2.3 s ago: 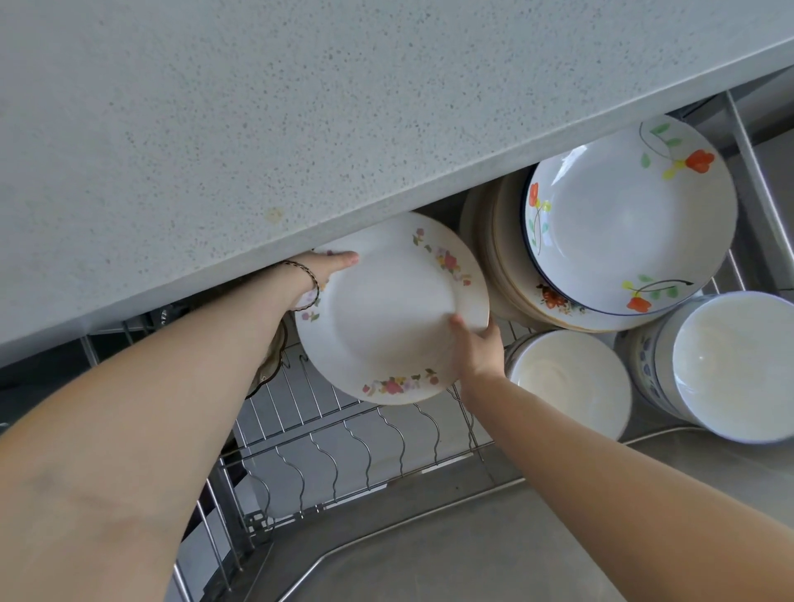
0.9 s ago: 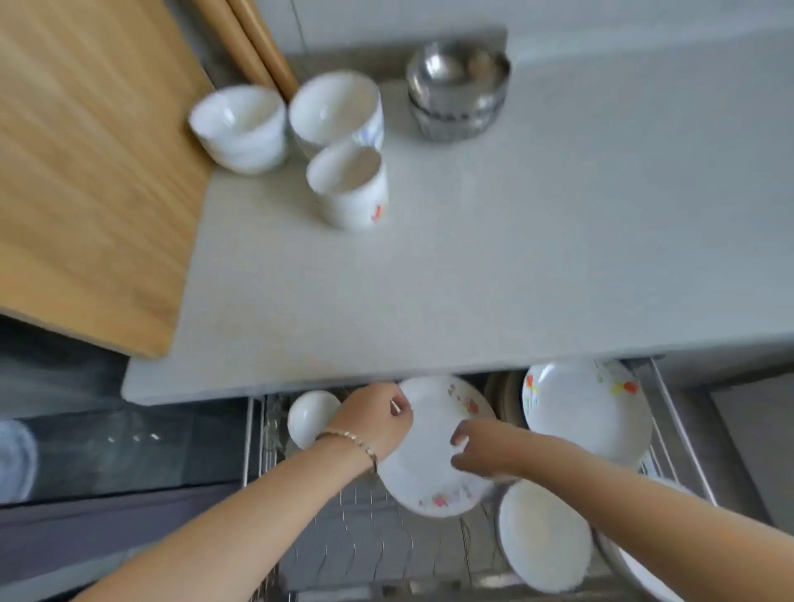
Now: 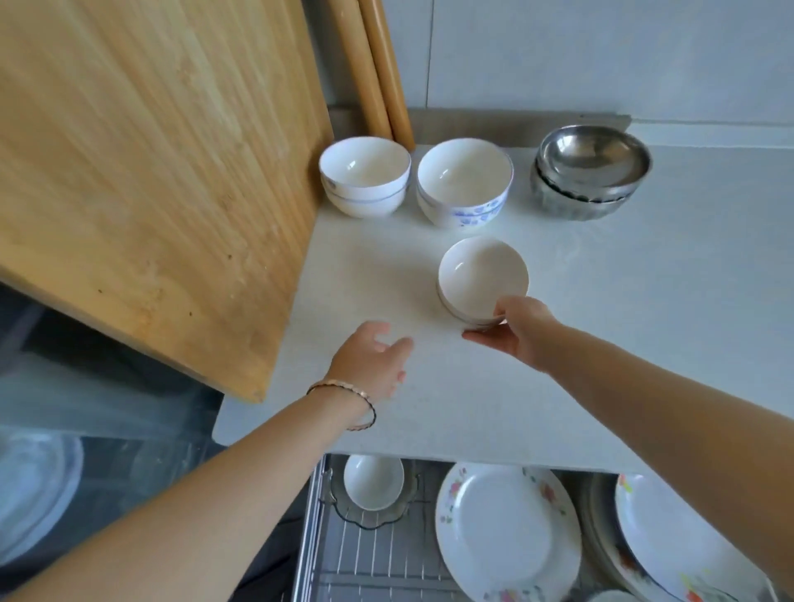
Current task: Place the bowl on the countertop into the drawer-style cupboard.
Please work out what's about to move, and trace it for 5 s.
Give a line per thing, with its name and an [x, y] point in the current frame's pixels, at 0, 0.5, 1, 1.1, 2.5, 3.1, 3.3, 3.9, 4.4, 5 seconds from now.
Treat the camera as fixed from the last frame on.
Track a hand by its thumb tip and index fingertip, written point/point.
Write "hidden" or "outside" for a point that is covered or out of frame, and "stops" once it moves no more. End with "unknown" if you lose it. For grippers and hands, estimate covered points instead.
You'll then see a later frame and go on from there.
stack of small white bowls: [483, 282] outside outside outside hidden hidden hidden outside stops
stack of white bowls with thin blue rims: [365, 175] [365, 175] [365, 175] [365, 175] [365, 175] [356, 182] [363, 214] [670, 598] outside outside
left hand: [407, 338]/[391, 323] outside/[509, 559] outside outside [351, 228]/[336, 235] [348, 210]/[344, 200] [353, 248]/[339, 237] outside/[593, 526] outside outside/[560, 585]
right hand: [496, 319]/[490, 305] outside/[585, 595] outside outside [421, 244]/[412, 255] [435, 234]/[431, 243] [445, 224]/[442, 235] outside/[699, 572] outside outside

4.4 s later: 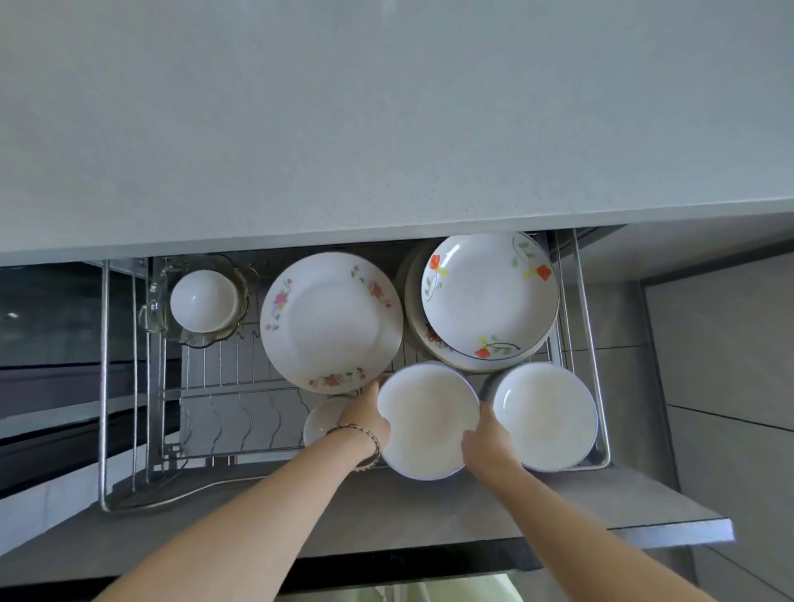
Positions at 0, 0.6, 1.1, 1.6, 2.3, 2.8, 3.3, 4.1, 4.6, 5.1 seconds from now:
stack of stainless steel bowls: outside outside outside outside outside [229, 155] [170, 421] [189, 430] [116, 450] hidden
left hand: [377, 412]/[385, 372] [384, 411]/[376, 365] [360, 361]/[372, 357] outside outside [176, 238]/[165, 162] [122, 450]/[133, 386] [159, 448]/[145, 428] [124, 332]/[152, 326] outside
right hand: [475, 436]/[475, 407] [479, 438]/[487, 399] [458, 368]/[454, 330] outside outside [323, 215]/[291, 164] [218, 412]/[223, 422] [242, 429]/[260, 409] [227, 356]/[241, 348] outside

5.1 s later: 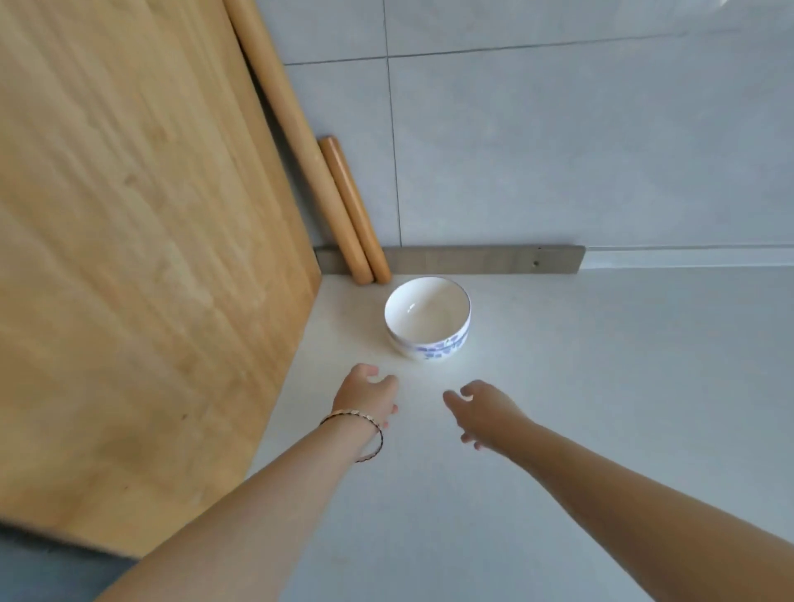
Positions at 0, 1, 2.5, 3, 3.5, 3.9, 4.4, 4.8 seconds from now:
stack of blue floral bowls: [428, 318] [465, 423] outside outside outside outside stops
left hand: [389, 382]/[380, 370] [413, 452]/[420, 405] outside outside outside outside outside outside
right hand: [444, 392]/[457, 397] [502, 457]/[504, 416] outside outside outside outside outside outside

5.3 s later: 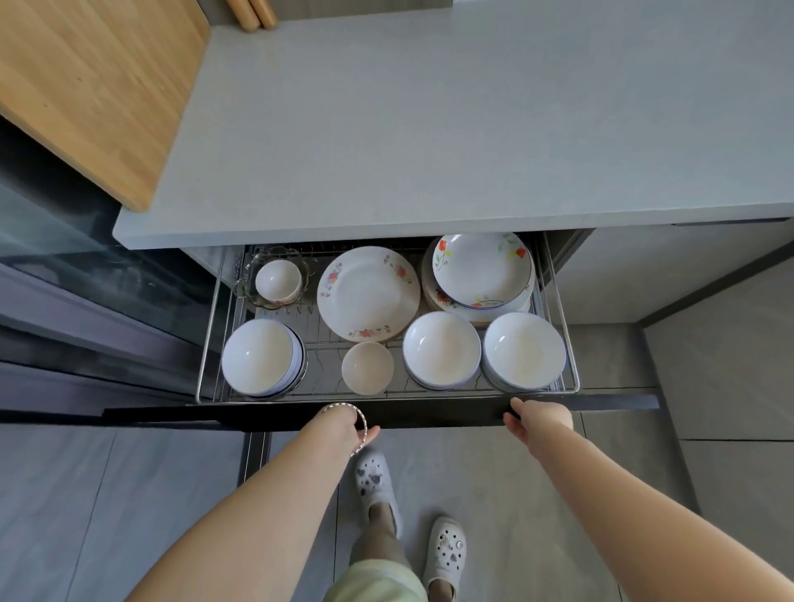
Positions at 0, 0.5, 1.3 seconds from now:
wire rack dish drawer: [387, 333] [384, 292] [411, 274]
left hand: [358, 417]/[368, 420] [359, 318]/[366, 328] [373, 253]/[371, 235]
right hand: [512, 403]/[510, 405] [500, 308]/[505, 315] [490, 257]/[488, 245]

